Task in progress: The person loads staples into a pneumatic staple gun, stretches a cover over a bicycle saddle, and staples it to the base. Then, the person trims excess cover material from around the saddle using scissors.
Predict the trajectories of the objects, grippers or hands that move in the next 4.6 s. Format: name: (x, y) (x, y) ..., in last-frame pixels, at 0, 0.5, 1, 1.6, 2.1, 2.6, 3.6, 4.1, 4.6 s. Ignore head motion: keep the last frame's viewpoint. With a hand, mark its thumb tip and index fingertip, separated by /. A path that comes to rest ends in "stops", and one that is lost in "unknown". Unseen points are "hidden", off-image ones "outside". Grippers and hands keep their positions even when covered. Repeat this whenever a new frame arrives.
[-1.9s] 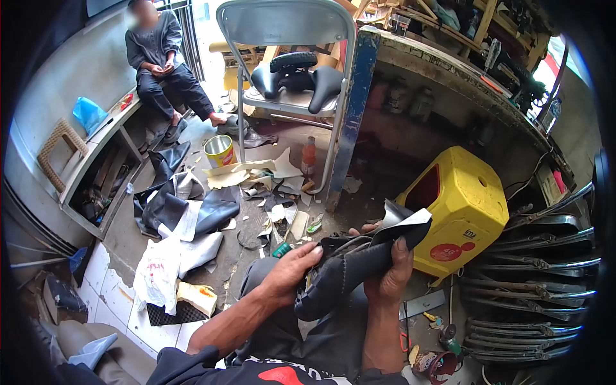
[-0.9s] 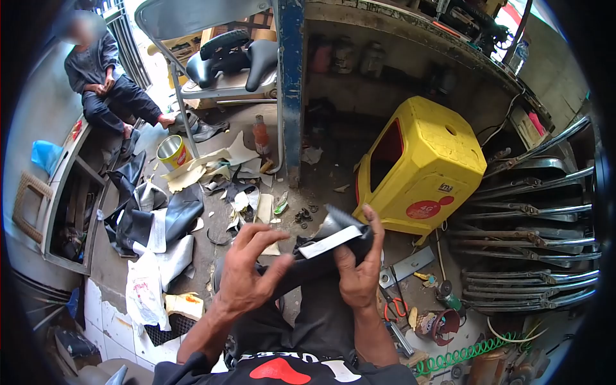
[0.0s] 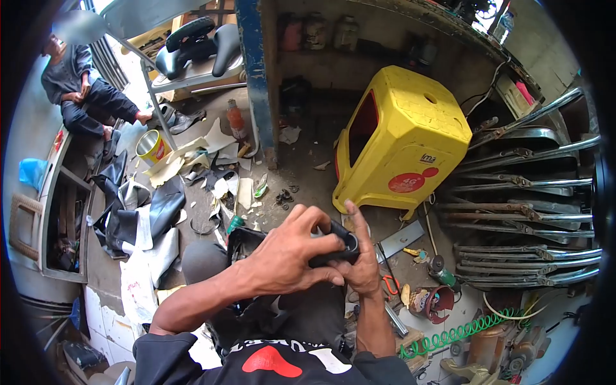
black bicycle saddle: (313, 250) (305, 251) (264, 269) (258, 262) (255, 262) (249, 264) (233, 266) (242, 270) (239, 273)
blue pneumatic staple gun: (393, 318) (393, 318) (393, 318) (377, 307) (373, 286) (345, 297) (333, 280) (341, 290) (322, 270)
left hand: (339, 276)/(342, 247) (332, 252)/(321, 250) (320, 276)/(320, 269) (312, 264)/(311, 258) (312, 262)/(310, 254) (306, 261)/(303, 258) (291, 265)/(287, 244) (292, 262)/(290, 256) (289, 262)/(283, 237)
right hand: (325, 265)/(352, 201) (327, 271)/(333, 229) (340, 270)/(318, 245) (362, 300)/(379, 283) (367, 314)/(374, 286) (344, 326)/(355, 281) (332, 312)/(337, 286) (337, 321)/(345, 298) (331, 301)/(338, 282)

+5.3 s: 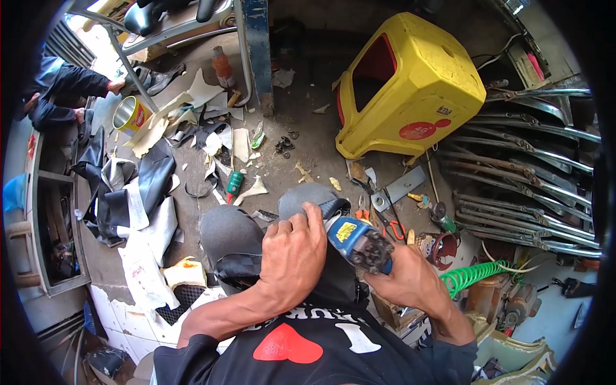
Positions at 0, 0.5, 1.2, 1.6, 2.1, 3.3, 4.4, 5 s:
black bicycle saddle: (260, 258) (254, 256) (260, 253) (261, 258) (264, 256) (279, 237) (302, 200) (302, 200)
blue pneumatic staple gun: (358, 243) (368, 244) (343, 253) (341, 264) (349, 265) (393, 241) (387, 243) (332, 184)
left hand: (309, 231)/(304, 206) (299, 231)/(295, 193) (279, 244)/(277, 213) (283, 253)/(281, 229) (284, 254)/(283, 230) (283, 211)/(257, 202) (300, 185)/(286, 185) (304, 185)/(290, 183)
right hand: (369, 273)/(368, 251) (374, 283)/(368, 259) (354, 287)/(357, 267) (353, 300)/(352, 278) (363, 299)/(356, 273) (393, 264)/(401, 246) (390, 257)/(395, 244) (348, 190)/(336, 177)

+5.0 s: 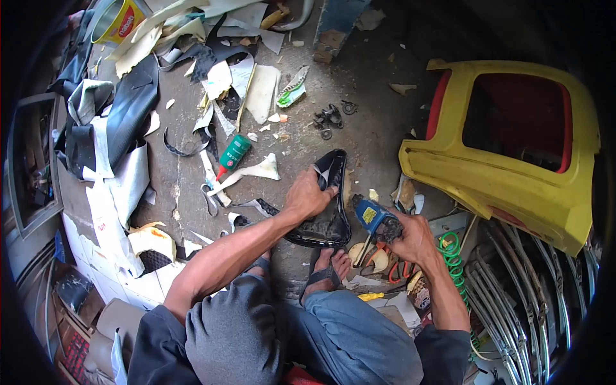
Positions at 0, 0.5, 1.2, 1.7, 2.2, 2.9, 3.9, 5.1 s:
black bicycle saddle: (322, 207) (325, 208) (323, 215) (322, 213) (321, 214) (316, 219) (316, 216) (322, 220)
blue pneumatic staple gun: (375, 219) (407, 248) (406, 257) stops
yellow utility knife: (363, 251) (363, 251) (376, 219) (342, 179) (337, 174) (332, 174) (326, 199) (317, 202)
left hand: (335, 188)/(315, 172) (327, 174)/(309, 149) (333, 169)/(331, 163) (331, 168)/(330, 161) (331, 168)/(331, 163) (329, 167)/(328, 165) (325, 167)/(325, 159) (324, 190)/(323, 182)
right hand: (391, 239)/(384, 209) (400, 268)/(419, 250) (368, 228)/(373, 221) (341, 185)/(350, 164) (337, 185)/(343, 165) (333, 191)/(342, 169) (339, 206)/(338, 184) (336, 204)/(337, 198)

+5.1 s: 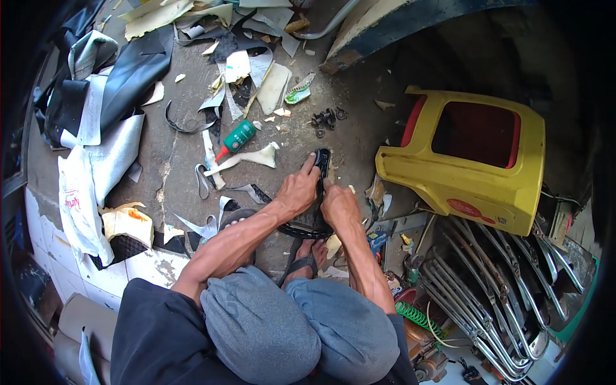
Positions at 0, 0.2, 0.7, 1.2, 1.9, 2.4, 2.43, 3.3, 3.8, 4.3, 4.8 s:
black bicycle saddle: (312, 207) (311, 207) (308, 205) (310, 200) (320, 201) (323, 212) (322, 212) (328, 205) (329, 203) (333, 204) (337, 205)
orange-handled pliers: (358, 237) (358, 237) (358, 237) (358, 237) (358, 237) (358, 237) (358, 237) (366, 254) (355, 244) (344, 239) (343, 239)
yellow utility knife: (324, 183) (324, 193) (326, 212) (362, 210) (362, 231) stops
left hand: (315, 181)/(315, 174) (312, 181)/(313, 170) (312, 167)/(312, 158) (301, 161)/(289, 151) (331, 207)/(322, 172) (341, 214)/(329, 180) (339, 215)/(329, 180) (337, 218)/(323, 169) (332, 228)/(330, 170) (326, 237)/(334, 176) (326, 241)/(339, 180)
right hand: (329, 191)/(328, 187) (327, 199)/(327, 197) (328, 226)/(327, 214) (359, 217)/(364, 205) (331, 221)/(331, 210) (337, 227)/(332, 225) (338, 229)/(333, 226) (366, 258)/(363, 259) (353, 266)/(355, 246) (346, 261)/(350, 240) (347, 260)/(350, 239)

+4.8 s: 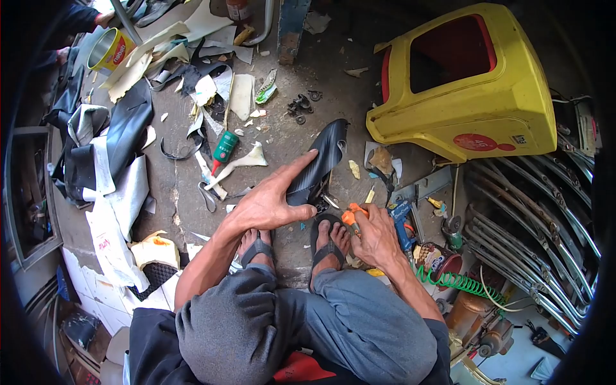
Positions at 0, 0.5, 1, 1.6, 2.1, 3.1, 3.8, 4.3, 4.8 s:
black bicycle saddle: (312, 175) (316, 173) (312, 175) (309, 178) (313, 171) (297, 178) (287, 138) (289, 149) (300, 155)
orange-handled scissors: (402, 238) (402, 238) (402, 238) (402, 238) (402, 238) (435, 202) (363, 223) (357, 217) (362, 219)
orange-handled pliers: (347, 214) (348, 213) (351, 211) (355, 223) (356, 246) stops
left hand: (310, 215)/(309, 151) (312, 217)/(315, 153) (308, 212)/(305, 148) (305, 201)/(297, 144) (278, 188)/(290, 138) (299, 181)/(303, 134) (270, 134)/(261, 104) (278, 153)/(267, 108) (285, 171)/(284, 116)
right hand: (358, 236)/(355, 212) (357, 234)/(358, 209) (362, 235)/(362, 212) (356, 245)/(360, 224) (389, 246)/(394, 239) (400, 167)/(395, 167) (402, 221)/(378, 225) (351, 222)/(358, 211) (361, 217)/(354, 214)

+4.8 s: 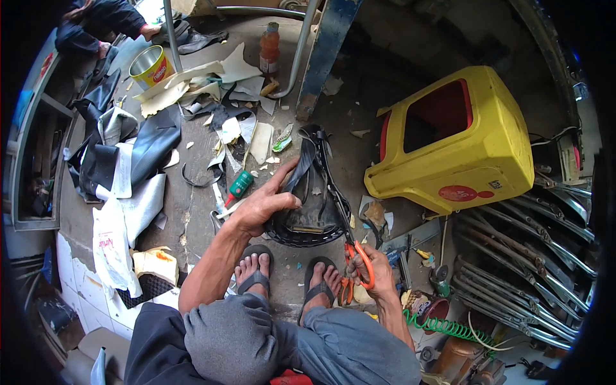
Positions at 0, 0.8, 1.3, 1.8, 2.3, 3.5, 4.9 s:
orange-handled scissors: (354, 252) (361, 255) (367, 296) (375, 302) hidden (373, 292) (373, 292)
yellow utility knife: (362, 248) (362, 248) (362, 248) (362, 248) (362, 238) (337, 213) (329, 224)
left hand: (298, 203)/(300, 164) (294, 203)/(288, 169) (301, 203)/(283, 177) (330, 209)/(328, 200) stops
right hand: (353, 253)/(348, 252) (354, 260)/(355, 257) (362, 307)/(372, 303) (350, 284)/(357, 278) (354, 247)/(362, 240) (332, 228)/(337, 210) (319, 236)/(326, 221)

